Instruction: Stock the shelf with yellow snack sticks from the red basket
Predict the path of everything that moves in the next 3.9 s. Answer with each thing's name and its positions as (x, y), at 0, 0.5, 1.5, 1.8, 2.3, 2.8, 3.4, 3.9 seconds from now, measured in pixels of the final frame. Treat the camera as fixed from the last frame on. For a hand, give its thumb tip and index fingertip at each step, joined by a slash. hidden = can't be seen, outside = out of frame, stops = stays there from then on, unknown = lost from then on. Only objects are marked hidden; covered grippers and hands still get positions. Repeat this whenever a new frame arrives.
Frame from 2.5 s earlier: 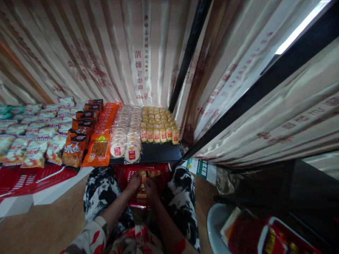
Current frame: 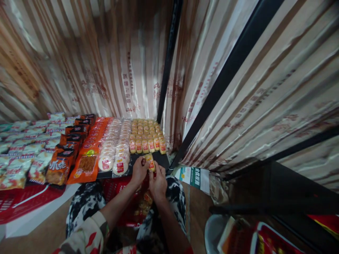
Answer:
yellow snack pack with red label: (150, 163) (154, 156) (156, 150) stops
left hand: (149, 162)/(147, 163) (152, 154)/(151, 155) (154, 150)/(154, 150) (155, 149)/(155, 149) (155, 148)/(155, 148) (155, 150)/(154, 148) stops
right hand: (153, 170)/(155, 162) (154, 168)/(157, 157) (157, 163)/(158, 153) (158, 163)/(158, 153) (159, 161)/(161, 150) stops

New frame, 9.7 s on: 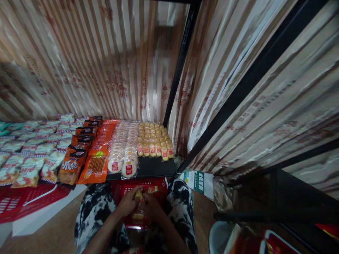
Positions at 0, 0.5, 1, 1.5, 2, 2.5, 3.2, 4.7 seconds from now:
yellow snack pack with red label: (139, 195) (145, 182) (150, 175) (148, 172) (148, 170) (153, 161) (157, 158) (158, 155)
left hand: (137, 199)/(142, 189) (143, 180)/(142, 178) (148, 179)/(148, 175) (150, 175)/(147, 171) (149, 172)/(147, 168) (153, 165)/(152, 161) (153, 160)/(154, 158) (156, 156)/(156, 157)
right hand: (141, 205)/(137, 201) (146, 188)/(143, 183) (151, 181)/(149, 177) (152, 178)/(150, 171) (153, 178)/(151, 169) (158, 166)/(158, 162) (159, 166)/(159, 157) (165, 165)/(165, 155)

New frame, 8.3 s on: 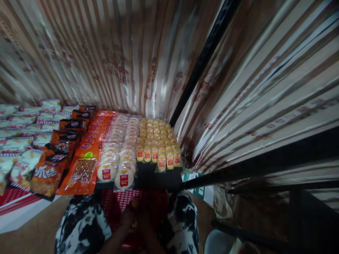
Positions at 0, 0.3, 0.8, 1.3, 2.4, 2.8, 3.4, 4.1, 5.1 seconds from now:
yellow snack pack with red label: hidden hidden (140, 199) (145, 197) (150, 169) (150, 164) (149, 159) stops

